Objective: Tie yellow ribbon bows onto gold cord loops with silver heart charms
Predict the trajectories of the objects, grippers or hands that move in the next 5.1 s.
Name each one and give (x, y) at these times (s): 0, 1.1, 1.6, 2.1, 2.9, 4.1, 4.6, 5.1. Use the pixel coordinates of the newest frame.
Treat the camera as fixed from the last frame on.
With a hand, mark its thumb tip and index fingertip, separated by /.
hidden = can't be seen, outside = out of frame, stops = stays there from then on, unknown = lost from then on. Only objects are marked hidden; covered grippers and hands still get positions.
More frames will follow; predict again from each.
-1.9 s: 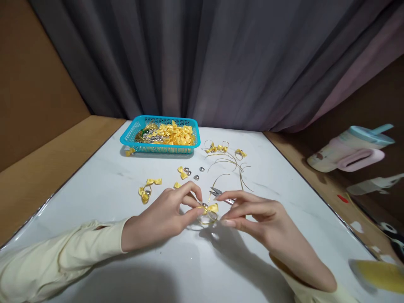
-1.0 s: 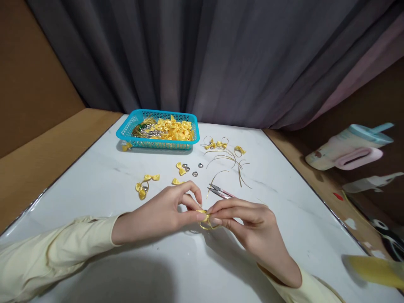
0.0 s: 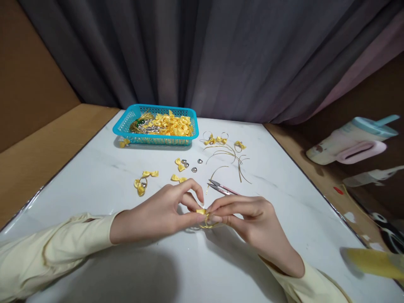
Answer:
yellow bow with gold cord loop and heart charm: (204, 215) (210, 212) (213, 204) (209, 202) (206, 209) (212, 201) stops
left hand: (208, 214)/(200, 203) (207, 209)/(206, 209) (209, 200)/(206, 200) (206, 199)/(202, 201) (204, 212)/(209, 204) (207, 201)/(205, 200) stops
right hand: (213, 215)/(207, 220) (216, 209)/(213, 215) (227, 199)/(226, 203) (244, 190)/(248, 197) (215, 207)/(215, 209) (235, 196)/(232, 194) (223, 213)/(215, 221) (223, 211)/(215, 219)

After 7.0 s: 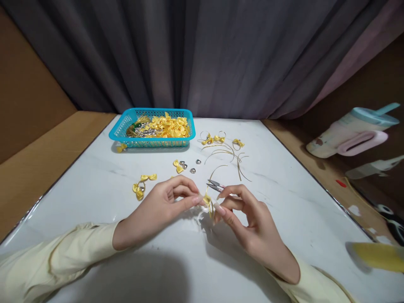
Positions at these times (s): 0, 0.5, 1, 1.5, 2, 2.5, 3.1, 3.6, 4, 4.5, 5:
yellow bow with gold cord loop and heart charm: (209, 205) (197, 219) (209, 211) (163, 211) (149, 203) (151, 201) (151, 207) (157, 211) (155, 202) (152, 200) (151, 206)
left hand: (203, 196)/(198, 194) (189, 216)/(189, 208) (205, 226)/(194, 212) (168, 189)/(176, 201) (156, 208)/(169, 189) (153, 207)/(160, 187) (157, 210)/(159, 198) (155, 201)/(158, 203) (156, 195)/(163, 192) (157, 192)/(159, 192) (158, 193)/(163, 207)
right hand: (219, 206)/(221, 202) (220, 194)/(223, 195) (217, 181)/(212, 190) (164, 175)/(151, 187) (168, 182)/(174, 186) (161, 210)/(164, 209) (170, 203)/(175, 211) (178, 204)/(180, 213) (164, 203)/(163, 202) (171, 197)/(159, 203) (175, 158)/(175, 161)

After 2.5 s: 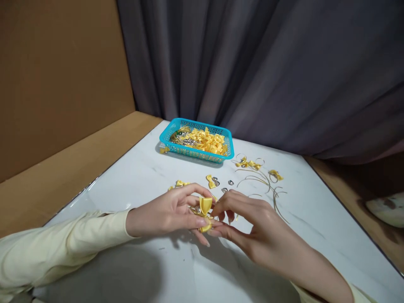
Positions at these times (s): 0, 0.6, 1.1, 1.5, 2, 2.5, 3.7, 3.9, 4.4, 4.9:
yellow bow with gold cord loop and heart charm: (205, 214) (204, 219) (210, 225) (208, 216) (205, 213) (203, 219) (193, 213) (191, 209) (187, 211) (187, 212)
pink thread snips: (258, 221) (258, 221) (258, 221) (258, 221) (258, 221) (258, 221) (260, 227) (227, 218) (212, 212) (208, 213)
left hand: (212, 222)/(215, 203) (214, 226)/(212, 213) (212, 216)/(214, 219) (211, 210)/(214, 208) (212, 207)/(211, 207) (211, 208)/(213, 223) (195, 197)/(208, 204) (194, 198)/(209, 199) (195, 194)/(203, 194) (197, 195)/(205, 195)
right hand: (212, 226)/(216, 226) (223, 222)/(229, 233) (229, 226)/(233, 237) (217, 220)/(215, 218) (223, 216)/(213, 219) (231, 178)/(227, 181) (253, 218)/(257, 242) (226, 212)/(228, 229) (204, 213)/(210, 223) (196, 213)/(199, 221)

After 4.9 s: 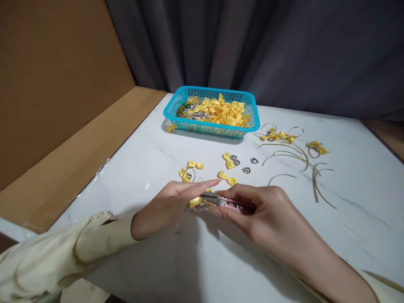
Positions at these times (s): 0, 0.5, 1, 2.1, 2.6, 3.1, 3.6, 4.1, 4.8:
yellow bow with gold cord loop and heart charm: (200, 200) (200, 201) (198, 201) (195, 205) (183, 182) (180, 182) (176, 183) stops
pink thread snips: (229, 203) (227, 202) (225, 204) (222, 205) (248, 193) (279, 199) (229, 197) (201, 185) (199, 184)
left hand: (212, 182)/(223, 180) (210, 183)/(219, 178) (209, 183)/(218, 178) (208, 186)/(217, 187) (195, 168)/(210, 169) unknown
right hand: (212, 203)/(216, 211) (215, 203)/(220, 216) (214, 207)/(217, 215) (215, 209)/(215, 219) (234, 198)/(244, 202) (287, 201)/(289, 203) (213, 201)/(232, 209) (191, 192)/(208, 201) (187, 190)/(200, 199)

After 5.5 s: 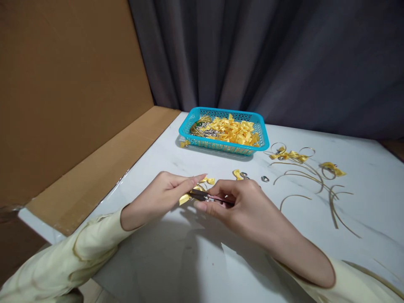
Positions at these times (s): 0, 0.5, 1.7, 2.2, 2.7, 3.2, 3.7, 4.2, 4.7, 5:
yellow bow with gold cord loop and heart charm: (188, 197) (188, 197) (200, 202) stops
pink thread snips: (211, 198) (213, 198) (211, 197) (245, 226) (251, 232) (260, 242) stops
left hand: (202, 178)/(209, 182) (202, 179)/(206, 197) (202, 178)/(212, 189) (177, 168)/(173, 194) (180, 188)/(155, 220) (177, 172)/(195, 167) (214, 204)/(211, 228) (210, 198)/(206, 231) (201, 181)/(192, 212) (199, 181)/(198, 199)
right hand: (198, 201)/(212, 210) (200, 200)/(213, 210) (198, 199)/(211, 209) (247, 229)/(252, 234) (158, 224)/(162, 206) (194, 175)/(182, 200) (194, 172)/(181, 180) (193, 178)/(182, 197) (196, 180)/(186, 197) (205, 174)/(200, 187)

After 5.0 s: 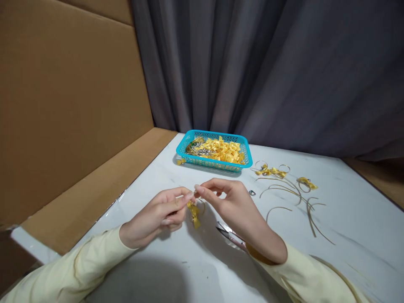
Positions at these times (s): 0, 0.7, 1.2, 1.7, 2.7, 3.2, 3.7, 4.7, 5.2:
left hand: (193, 193)/(192, 207) (189, 188)/(195, 197) (192, 191)/(191, 204) (191, 193)/(199, 200) (196, 202)/(197, 210) (191, 201)/(193, 208) (190, 201)/(192, 208) (192, 194)/(191, 203) (189, 209)/(199, 194)
right hand: (197, 187)/(194, 198) (206, 190)/(202, 181) (197, 198)/(202, 214) (196, 194)/(204, 213) (194, 210)/(194, 218) (200, 210)/(199, 215) (204, 202)/(193, 210) (201, 199)/(190, 204) (202, 202)/(195, 210)

